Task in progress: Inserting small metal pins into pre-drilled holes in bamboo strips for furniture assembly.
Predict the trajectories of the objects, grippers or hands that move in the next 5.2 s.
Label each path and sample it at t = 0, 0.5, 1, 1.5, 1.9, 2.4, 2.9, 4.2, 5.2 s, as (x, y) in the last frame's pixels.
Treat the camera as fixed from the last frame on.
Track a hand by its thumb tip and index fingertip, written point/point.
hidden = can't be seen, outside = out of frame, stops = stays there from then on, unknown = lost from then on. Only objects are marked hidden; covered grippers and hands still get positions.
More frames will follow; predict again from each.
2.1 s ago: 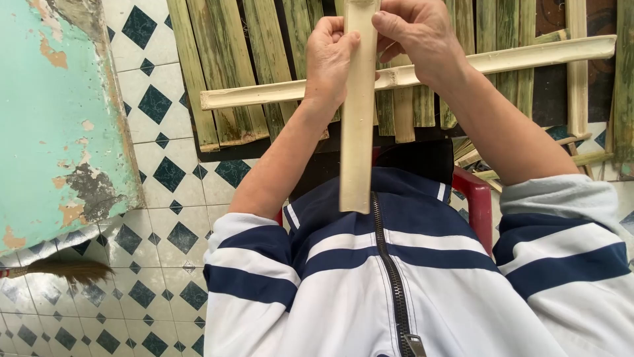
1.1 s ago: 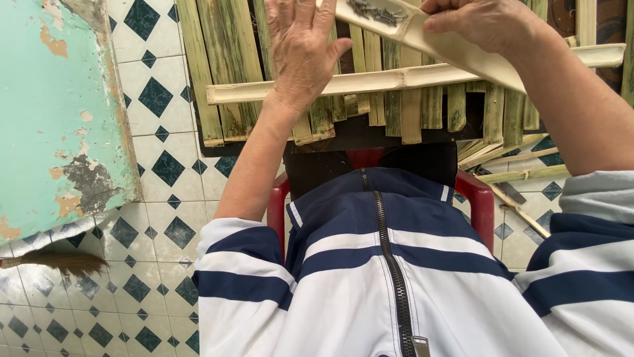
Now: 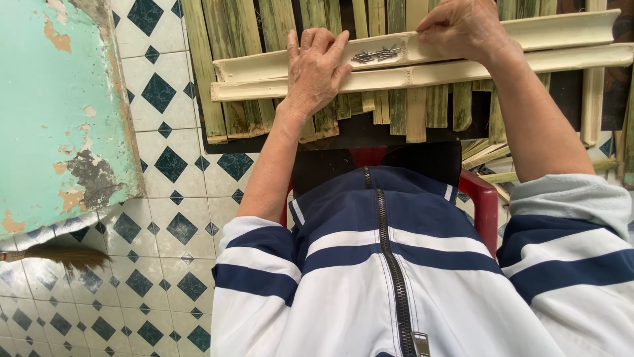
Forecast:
left hand: (351, 68)/(345, 32) (356, 65)/(352, 38) (356, 63)/(354, 57) (357, 63)/(355, 53) stops
right hand: (421, 36)/(417, 32) (400, 44)/(406, 47) (404, 44)/(414, 45) (402, 45)/(412, 42) (399, 48)/(406, 47) (426, 43)/(434, 47) (393, 41)/(397, 42) (388, 41)/(400, 42) (389, 48)/(395, 44)

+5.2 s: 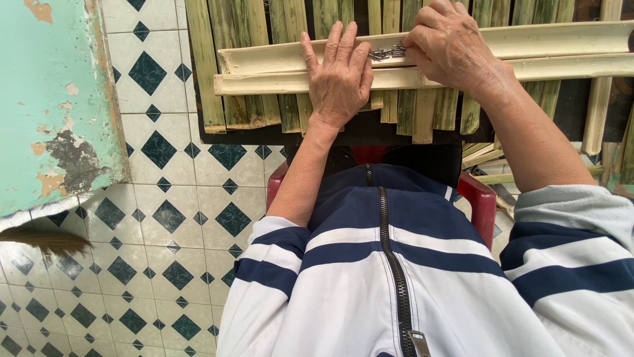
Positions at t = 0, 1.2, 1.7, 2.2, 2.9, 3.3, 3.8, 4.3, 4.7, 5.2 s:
right hand: (404, 46)/(411, 42) (437, 37)/(443, 37) (436, 27)/(440, 28) (414, 19)/(417, 32) (458, 28)/(461, 30) (444, 27)/(447, 31) (405, 30)/(410, 32) (406, 32)/(412, 33) (417, 23)/(418, 35) (432, 31)/(440, 34)

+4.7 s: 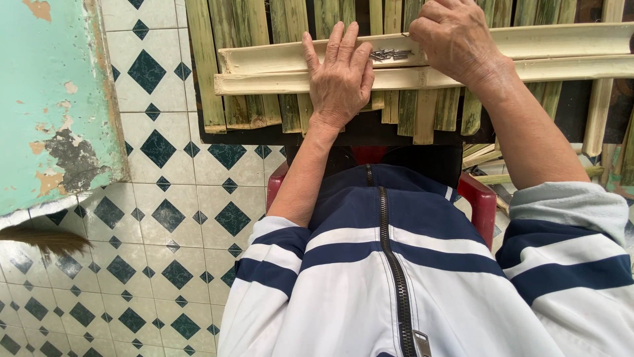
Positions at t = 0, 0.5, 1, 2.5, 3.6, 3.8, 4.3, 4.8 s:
left hand: (370, 60)/(369, 47) (370, 59)/(370, 47) (370, 59)/(369, 46) (372, 58)/(371, 49) (378, 52)/(378, 51) (378, 52)/(376, 53) (409, 48)/(406, 54) (378, 48)/(382, 48)
right hand: (419, 24)/(419, 36) (434, 31)/(442, 35) (381, 48)/(388, 43) (408, 40)/(419, 44) (410, 42)/(418, 43) (403, 39)/(405, 44) (411, 46)/(415, 51) (452, 34)/(456, 39)

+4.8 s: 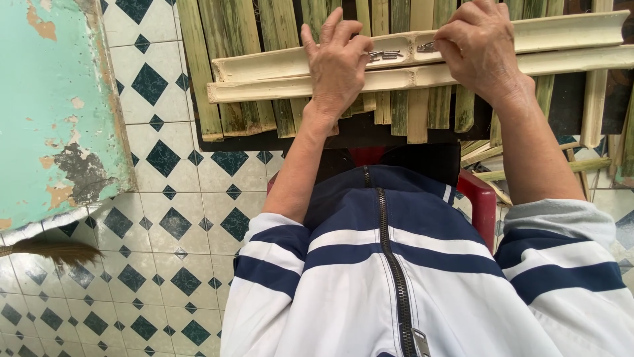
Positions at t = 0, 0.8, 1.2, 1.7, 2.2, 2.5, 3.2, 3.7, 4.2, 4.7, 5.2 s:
left hand: (366, 50)/(369, 49) (349, 52)/(351, 55) (345, 52)/(351, 56) (365, 51)/(366, 54) (379, 52)/(375, 59) (380, 52)/(375, 58) (362, 51)/(362, 54) (345, 47)/(355, 53) (377, 46)/(373, 49) (363, 56)/(361, 57) (348, 50)/(359, 54)
right hand: (438, 32)/(442, 37) (374, 49)/(381, 47) (375, 51)/(375, 50) (415, 41)/(424, 45) (444, 34)/(453, 37) (419, 41)/(426, 43) (442, 37)/(445, 45) (401, 45)/(407, 49) (382, 47)/(390, 52) (440, 34)/(443, 38) (396, 45)/(402, 49)

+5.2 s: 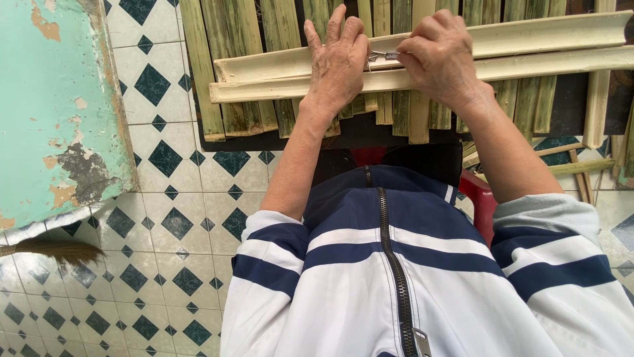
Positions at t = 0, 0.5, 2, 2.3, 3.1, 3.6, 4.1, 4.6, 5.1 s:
left hand: (349, 49)/(360, 54) (360, 51)/(359, 55) (362, 55)/(359, 55) (365, 53)/(361, 58) (374, 56)/(367, 57) (368, 56)/(362, 60) (381, 60)/(381, 64) (370, 45)/(370, 47) (359, 46)/(364, 54)
right hand: (397, 45)/(404, 48) (367, 63)/(382, 61) (420, 29)/(424, 38) (447, 35)/(454, 35) (395, 43)/(403, 48) (445, 28)/(454, 30) (390, 52)/(395, 44) (433, 35)/(437, 41) (422, 39)/(428, 46)

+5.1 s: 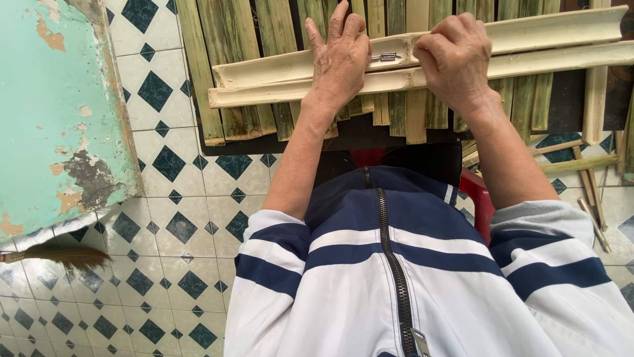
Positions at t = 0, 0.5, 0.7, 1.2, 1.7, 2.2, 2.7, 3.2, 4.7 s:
left hand: (354, 49)/(359, 57) (360, 52)/(361, 57) (361, 54)/(363, 56) (357, 54)/(360, 59) (388, 45)/(388, 49) (397, 41)/(398, 47) (370, 61)/(369, 59) (368, 56)/(365, 60) (382, 57)/(377, 54)
right hand: (416, 41)/(422, 47) (373, 47)/(378, 56) (375, 46)/(383, 55) (427, 35)/(434, 40) (424, 33)/(429, 26) (446, 29)/(447, 36) (436, 37)/(439, 40) (455, 37)/(458, 42) (407, 46)/(414, 45)

